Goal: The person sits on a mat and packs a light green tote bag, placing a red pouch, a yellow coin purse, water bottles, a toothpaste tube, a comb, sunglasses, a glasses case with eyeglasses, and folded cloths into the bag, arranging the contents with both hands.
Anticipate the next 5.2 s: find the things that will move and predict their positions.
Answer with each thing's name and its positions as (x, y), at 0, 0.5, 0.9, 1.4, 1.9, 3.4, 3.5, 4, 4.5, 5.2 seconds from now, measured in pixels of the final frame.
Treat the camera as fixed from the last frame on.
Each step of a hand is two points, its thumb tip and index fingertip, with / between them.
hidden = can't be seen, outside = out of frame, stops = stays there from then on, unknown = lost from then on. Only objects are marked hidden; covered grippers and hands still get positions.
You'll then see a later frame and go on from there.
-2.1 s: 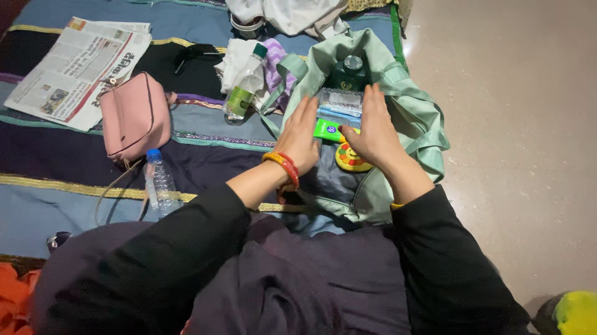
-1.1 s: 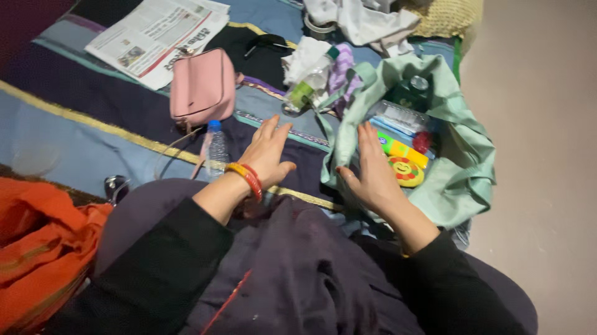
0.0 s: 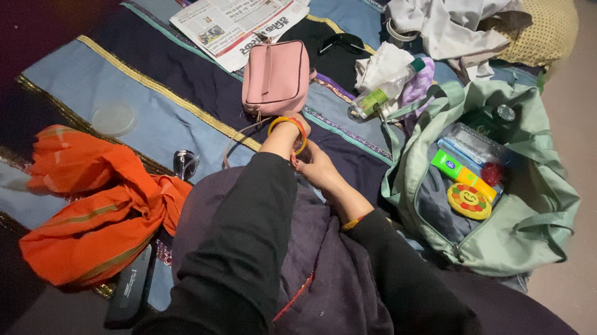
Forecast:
clear water bottle with blue cap: hidden (332, 148) (335, 160) (341, 158) (343, 160) (391, 141) (398, 145) (425, 165) (422, 167) (489, 168)
left hand: (305, 134)/(298, 132) (325, 149)/(319, 146) (331, 140)/(324, 121) (334, 140)/(321, 126) (335, 142)/(321, 138) (364, 114)/(359, 108) (368, 118)/(363, 114) (381, 139)/(381, 137) (382, 151)/(381, 145) (449, 160)/(449, 142)
right hand: (291, 162)/(295, 142) (331, 166)/(346, 143) (340, 180)/(358, 162) (346, 170)/(363, 154) (345, 166)/(365, 163) (412, 164)/(435, 147) (420, 169)/(443, 149) (453, 194)/(469, 174) (450, 195)/(461, 173) (533, 186)/(538, 177)

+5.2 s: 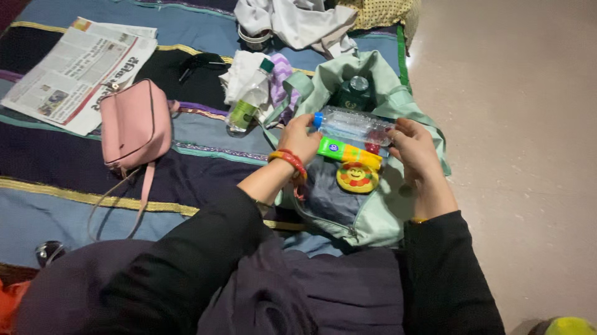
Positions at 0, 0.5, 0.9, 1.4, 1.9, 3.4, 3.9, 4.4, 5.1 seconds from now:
clear bottle with green cap and green label: (250, 98) (250, 98) (250, 98) (250, 98) (250, 98) (250, 98) (250, 98) (250, 98) (259, 89)
left hand: (320, 133)/(315, 117) (325, 141)/(319, 133) (327, 147)/(322, 145) (327, 151)/(322, 138) (326, 144)/(329, 118) (264, 172)/(270, 137) (259, 160)/(262, 125) (247, 134)/(242, 108) (255, 135)/(237, 111)
right hand: (390, 131)/(397, 120) (381, 140)/(384, 135) (372, 141)/(371, 141) (368, 141)/(375, 136) (369, 139)/(397, 115) (353, 146)/(377, 112) (347, 153)/(366, 116) (312, 158)/(328, 118) (253, 106)/(265, 106)

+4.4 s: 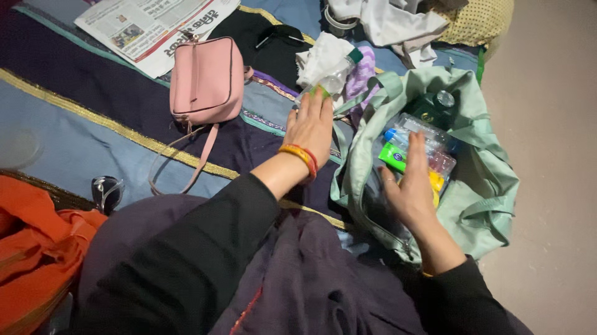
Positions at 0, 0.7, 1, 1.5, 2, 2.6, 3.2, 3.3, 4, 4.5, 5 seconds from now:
clear bottle with green cap and green label: (333, 80) (335, 80) (325, 76) (309, 103) (307, 102) (323, 78) (336, 89) (340, 93) (365, 137) (405, 148) (457, 161)
left hand: (323, 127)/(327, 99) (323, 127)/(310, 97) (325, 125)/(307, 93) (317, 120)/(290, 92) (316, 115)/(295, 96) (326, 86)/(308, 79) (338, 82)/(329, 96) (342, 86)/(335, 104) (363, 126)/(350, 141) (372, 177)/(377, 141) (390, 167)/(382, 132)
right hand: (382, 170)/(415, 134) (317, 95)/(327, 97) (315, 100)/(328, 100) (305, 114)/(316, 99) (300, 117)/(307, 101) (311, 118)/(328, 89) (338, 138)/(354, 104) (342, 147)/(358, 110) (359, 189)/(384, 151) (392, 176)/(424, 141) (512, 187)/(504, 166)

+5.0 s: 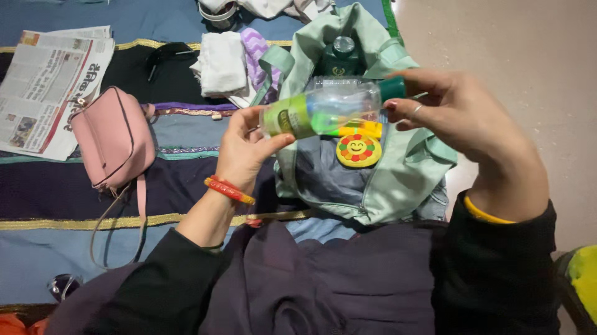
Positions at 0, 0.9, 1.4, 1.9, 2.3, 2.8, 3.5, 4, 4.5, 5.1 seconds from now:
clear bottle with green cap and green label: (331, 108) (352, 131) (351, 131) (343, 140) stops
light green tote bag: (362, 117) (362, 117) (362, 117) (361, 112) (360, 113) (358, 104) (356, 113) stops
left hand: (288, 140)/(268, 109) (319, 156)/(310, 129) (321, 170)/(298, 126) (315, 160)/(293, 144) (295, 155)/(288, 134) (288, 128)/(280, 87) (311, 150)/(296, 105) (327, 156)/(314, 127) (316, 146)/(312, 112) (294, 143)/(289, 102)
right hand: (392, 107)/(382, 89) (385, 139)/(404, 134) (381, 141)/(396, 108) (389, 157)/(407, 115) (399, 157)/(404, 130) (405, 128)/(439, 74) (371, 151)/(382, 99) (351, 156)/(360, 100) (339, 151)/(346, 96) (319, 152)/(331, 90)

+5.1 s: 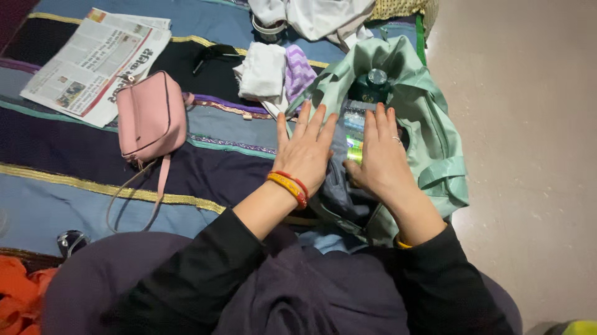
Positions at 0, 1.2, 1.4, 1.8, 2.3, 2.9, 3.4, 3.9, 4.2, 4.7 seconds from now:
dark oval-lens sunglasses: (73, 243) (73, 243) (73, 243) (72, 218) (71, 185) (157, 143) (304, 132) (303, 139) (300, 149) (307, 135)
left hand: (329, 152)/(332, 115) (218, 142)/(192, 105) (158, 142)/(132, 119) (92, 213)/(87, 209) (74, 183)/(59, 173) (130, 113)/(134, 100) (277, 138)/(287, 103) (285, 140)/(283, 110) (290, 133)/(283, 116) (291, 133)/(294, 125)
right hand: (348, 165)/(372, 112) (219, 241)/(190, 185) (177, 229)/(139, 200) (118, 222)/(95, 200) (95, 217)/(91, 197) (176, 179)/(176, 135) (307, 170)/(320, 130) (326, 166)/(329, 153) (314, 173)/(315, 168) (326, 163)/(322, 152)

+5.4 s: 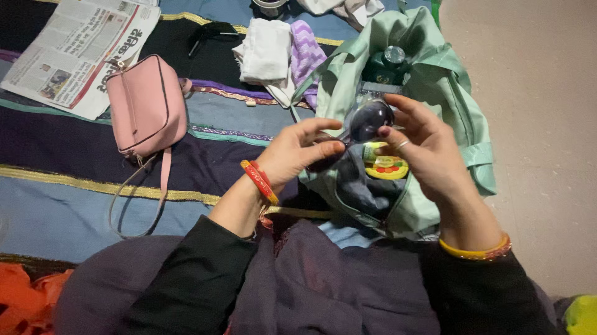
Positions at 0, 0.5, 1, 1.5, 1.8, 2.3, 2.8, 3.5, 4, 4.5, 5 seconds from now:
dark oval-lens sunglasses: (347, 138) (407, 129) (395, 122) (400, 90) (394, 95) (393, 93) (389, 104) (389, 104) (389, 104) hidden hidden
left hand: (334, 147)/(338, 129) (360, 141)/(359, 128) (357, 115)/(355, 107) (367, 96)/(360, 84) (365, 99)/(357, 83) (361, 109)/(357, 86) (358, 110)/(364, 80) (296, 121)/(320, 43) (43, 250)/outside outside outside
right hand: (387, 132)/(387, 99) (454, 135)/(446, 120) (431, 135)/(435, 123) (430, 109)/(438, 95) (419, 117)/(428, 98) (416, 120)/(428, 102) (406, 121)/(424, 82) (346, 139)/(362, 60) (125, 215)/outside outside outside

